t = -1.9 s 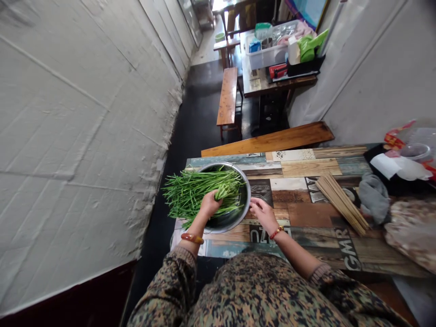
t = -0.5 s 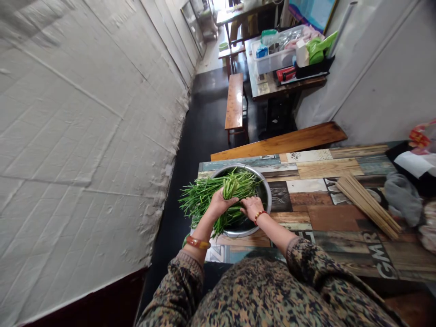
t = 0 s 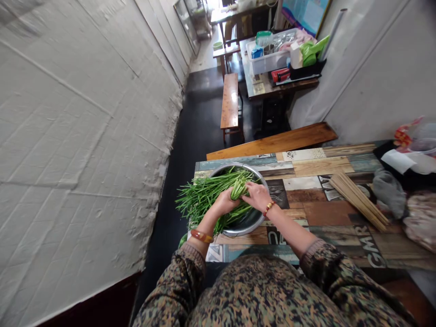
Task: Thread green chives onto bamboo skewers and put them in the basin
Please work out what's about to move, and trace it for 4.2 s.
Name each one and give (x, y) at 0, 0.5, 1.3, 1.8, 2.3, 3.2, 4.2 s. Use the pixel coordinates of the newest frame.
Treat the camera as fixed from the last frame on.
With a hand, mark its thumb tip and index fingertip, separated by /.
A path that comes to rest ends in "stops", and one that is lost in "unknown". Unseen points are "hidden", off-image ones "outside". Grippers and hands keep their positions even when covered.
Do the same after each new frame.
bunch of green chives: (232, 193) (229, 194) (235, 198) (245, 201) (252, 208) (295, 185) (328, 193)
left hand: (238, 201)/(241, 195) (236, 198)/(235, 197) (243, 204)/(245, 199) (247, 213)/(247, 193) (243, 202)/(244, 202) (285, 200)/(276, 172) (236, 220)/(235, 219)
right hand: (244, 196)/(242, 193) (251, 208)/(250, 213) (244, 191)/(243, 192) (243, 194)/(242, 190) (255, 199)/(257, 199) (307, 173)/(309, 173) (351, 172)/(352, 171)

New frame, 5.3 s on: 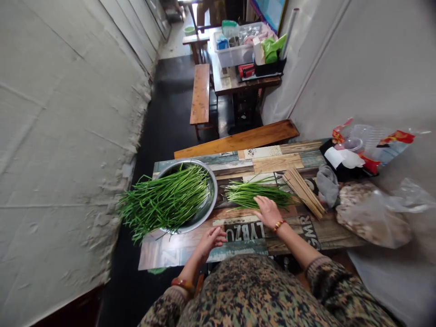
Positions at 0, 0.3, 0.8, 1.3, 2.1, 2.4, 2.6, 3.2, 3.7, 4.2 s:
bunch of green chives: (258, 194) (257, 195) (258, 208) (242, 194) (244, 202) stops
left hand: (221, 227)/(222, 227) (232, 227)/(233, 228) (243, 210)/(241, 209) (258, 189)/(253, 181) (254, 233)/(258, 217) (250, 229)/(253, 214) (249, 226)/(253, 213) (201, 221)/(200, 213) (186, 204)/(184, 197) (178, 180)/(177, 175)
right hand: (256, 212)/(254, 199) (247, 202)/(245, 182) (251, 213)/(248, 203) (244, 204)/(247, 190) (287, 222)/(280, 214) (285, 225)/(277, 217) (277, 222)/(270, 214) (242, 223)/(236, 218) (230, 228)/(226, 229) (221, 222)/(217, 221)

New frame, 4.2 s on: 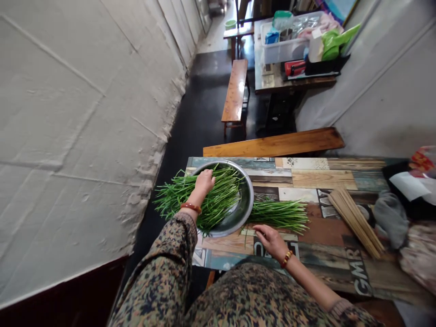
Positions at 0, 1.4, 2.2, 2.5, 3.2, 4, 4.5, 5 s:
bunch of green chives: (208, 184) (215, 189) (222, 200) (229, 204) (240, 209) (242, 204) (243, 201) (272, 202)
left hand: (214, 178)/(214, 172) (218, 195)/(222, 192) (231, 206)/(231, 203) (239, 210)/(239, 199) (254, 217)/(252, 205) unknown
right hand: (258, 233)/(253, 230) (257, 228)/(251, 226) (235, 203)/(233, 201) (241, 205)/(238, 199) (260, 206)/(256, 202) (256, 219)/(261, 192) (241, 213)/(244, 190) (284, 199)/(286, 195)

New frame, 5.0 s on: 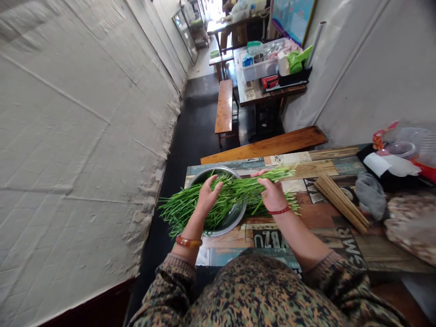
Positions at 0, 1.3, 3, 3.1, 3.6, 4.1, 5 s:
bunch of green chives: (252, 184) hidden (383, 186) (356, 192) (305, 208) (313, 216) (297, 216)
left hand: (222, 184)/(219, 177) (266, 200)/(266, 194) (264, 184)/(262, 185) (275, 185)/(271, 186) (288, 197)/(288, 192) (278, 188)/(279, 188) (304, 198)/(301, 199)

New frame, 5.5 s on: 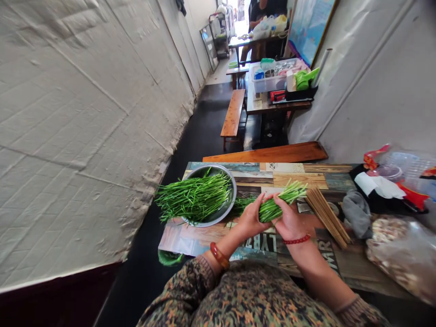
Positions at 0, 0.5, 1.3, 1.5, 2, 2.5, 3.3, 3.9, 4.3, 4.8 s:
bunch of green chives: (274, 206) (266, 200) (260, 193) (260, 193) (260, 193) (260, 193) (260, 193) hidden hidden hidden
small bunch of green chives: hidden hidden hidden hidden (209, 196) (205, 201) (210, 183) (266, 192) (264, 192) hidden
left hand: (272, 227)/(267, 194) (254, 202)/(260, 191) (213, 200)/(215, 196) (218, 205)/(221, 199) (219, 204)/(221, 203) (216, 210)/(218, 209) (216, 186)/(220, 181) (275, 213)/(286, 202) (243, 215)/(246, 204) (226, 226)/(226, 225)

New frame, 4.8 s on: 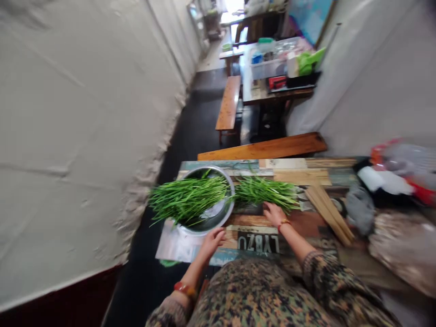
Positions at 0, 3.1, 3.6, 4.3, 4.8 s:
bunch of green chives: (266, 193) (266, 193) (261, 201) (258, 205) (262, 216)
left hand: (224, 233)/(224, 231) (273, 250)/(279, 231) (270, 208)/(274, 191) (257, 217)/(259, 205) (257, 230)/(258, 221)

